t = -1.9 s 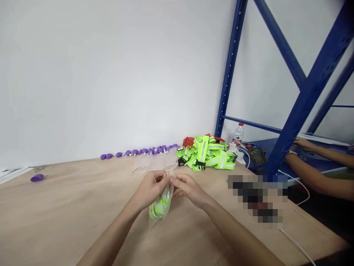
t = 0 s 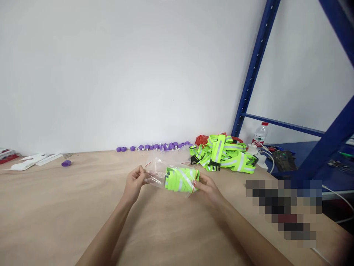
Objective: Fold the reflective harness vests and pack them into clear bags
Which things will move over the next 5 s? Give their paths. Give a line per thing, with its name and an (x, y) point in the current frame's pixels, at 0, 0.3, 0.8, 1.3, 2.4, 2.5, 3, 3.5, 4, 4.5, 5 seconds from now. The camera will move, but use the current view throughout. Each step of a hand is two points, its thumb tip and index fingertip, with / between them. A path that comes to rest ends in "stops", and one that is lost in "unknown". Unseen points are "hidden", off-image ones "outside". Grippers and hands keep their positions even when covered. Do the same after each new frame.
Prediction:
neon green reflective harness vest: (181, 180) (187, 181) (185, 186) (187, 187) (178, 199) (180, 198) (180, 200) (178, 197) (178, 202) (177, 206) (177, 208)
clear plastic zip bag: (170, 177) (160, 168) (139, 161) (135, 162) stops
left hand: (148, 170)/(141, 178) (137, 161)/(131, 162) (138, 149)/(136, 149) (164, 172)/(165, 164) (168, 190)/(171, 184) (165, 190)/(171, 182) (171, 196)/(177, 191) (174, 187)/(180, 189) (178, 195)/(175, 181) (175, 193)/(175, 187) (172, 194)/(172, 187)
right hand: (192, 179)/(187, 173) (195, 178)/(192, 172) (193, 178)/(191, 177) (197, 181)/(194, 173) (185, 188)/(183, 187) (188, 182)/(186, 178) (181, 196)/(179, 175) (181, 187)/(182, 175) (180, 190)/(184, 177) (178, 195)/(181, 179) (178, 198)/(179, 183)

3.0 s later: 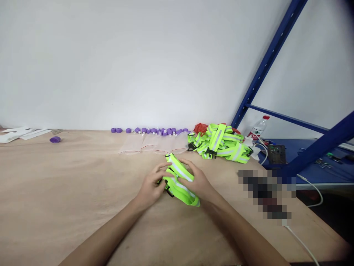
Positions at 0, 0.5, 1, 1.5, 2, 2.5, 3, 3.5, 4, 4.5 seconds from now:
neon green reflective harness vest: (179, 183) (177, 180) (178, 185) (176, 188) (176, 190) (179, 196) (174, 193) (175, 191) (171, 183) (173, 211)
left hand: (169, 179)/(175, 174) (172, 170)/(177, 173) (176, 178)/(172, 165) (172, 176)/(172, 170) (169, 176)/(170, 170) (173, 186)/(171, 184) (171, 183)/(174, 182) (166, 180)/(168, 174) (155, 170)/(153, 167) (165, 193)/(176, 181)
right hand: (179, 179)/(178, 159) (179, 171)/(181, 159) (178, 174)/(183, 162) (176, 178)/(179, 164) (175, 180)/(177, 167) (175, 183)/(176, 172) (176, 183)/(180, 173) (186, 179)/(184, 169) (190, 172)/(190, 166) (175, 182)/(171, 177)

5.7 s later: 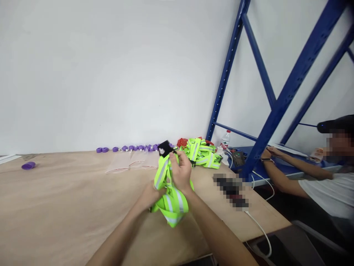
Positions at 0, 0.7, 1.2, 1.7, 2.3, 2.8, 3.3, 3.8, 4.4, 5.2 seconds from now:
neon green reflective harness vest: (170, 191) (164, 209) (168, 209) (187, 159) (192, 149) stops
right hand: (173, 154)/(173, 157) (193, 207)/(195, 187) unknown

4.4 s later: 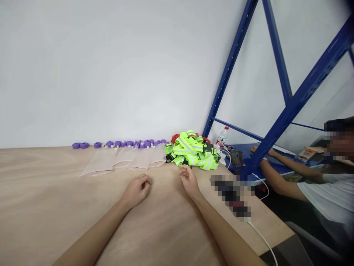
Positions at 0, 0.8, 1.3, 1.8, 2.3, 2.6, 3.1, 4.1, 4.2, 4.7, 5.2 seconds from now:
neon green reflective harness vest: (190, 146) (190, 146) (188, 146) (206, 97) (190, 90) (148, 182) (138, 198) (148, 210) (147, 212) (148, 204) (144, 207)
left hand: (147, 184)/(151, 186) (148, 186)/(152, 188) (149, 188)/(154, 190) (148, 186)/(153, 187) (145, 177)/(154, 171) (132, 186)/(139, 188) (106, 186)/(109, 178) (131, 189)/(137, 186) (132, 189)/(136, 186) (129, 195)/(134, 180) (129, 187)/(130, 182)
right hand: (182, 178)/(179, 169) (186, 163)/(187, 157) (193, 140)/(193, 138) (215, 77)/(220, 77) outside (184, 118)/(181, 125) (167, 182)/(179, 185) unknown

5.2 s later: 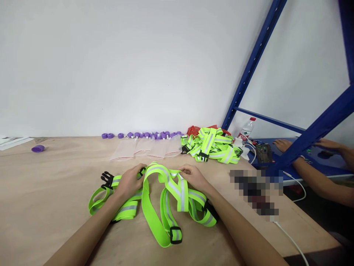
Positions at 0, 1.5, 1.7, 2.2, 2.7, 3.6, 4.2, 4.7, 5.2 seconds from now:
neon green reflective harness vest: (161, 192) (155, 198) (155, 196) (155, 197) (153, 191) (154, 187) (157, 179) (155, 165) (158, 156)
left hand: (148, 173)/(149, 169) (136, 163)/(136, 165) (139, 165)/(138, 167) (140, 168)/(140, 171) (141, 165)/(141, 167) (142, 170)/(145, 168) (152, 176)/(151, 162) (149, 144)/(147, 142) (153, 123)/(146, 123)
right hand: (178, 172)/(176, 173) (194, 167)/(193, 163) (191, 167)/(190, 165) (177, 200)/(173, 191) (178, 192)/(170, 183) (181, 176)/(174, 174) (196, 164)/(187, 155) (193, 163)/(189, 155) (188, 164)/(187, 155)

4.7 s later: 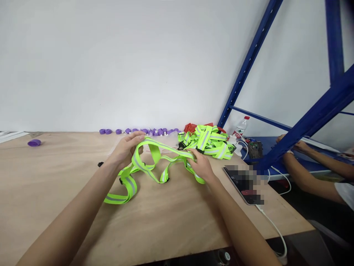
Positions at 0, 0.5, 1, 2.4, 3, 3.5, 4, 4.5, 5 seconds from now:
neon green reflective harness vest: (152, 159) (155, 151) (149, 152) (149, 186) (153, 185) (157, 164) (164, 167) (152, 165) (155, 170)
left hand: (147, 138)/(145, 136) (151, 118)/(144, 118) (158, 122)/(159, 118) (145, 147)/(143, 156) (167, 164)/(164, 161) (143, 132)/(142, 124) (137, 151)/(147, 130) (136, 124)/(140, 120) (158, 142)/(163, 130)
right hand: (189, 158)/(186, 151) (184, 158)/(183, 150) (169, 125)/(166, 133) unknown

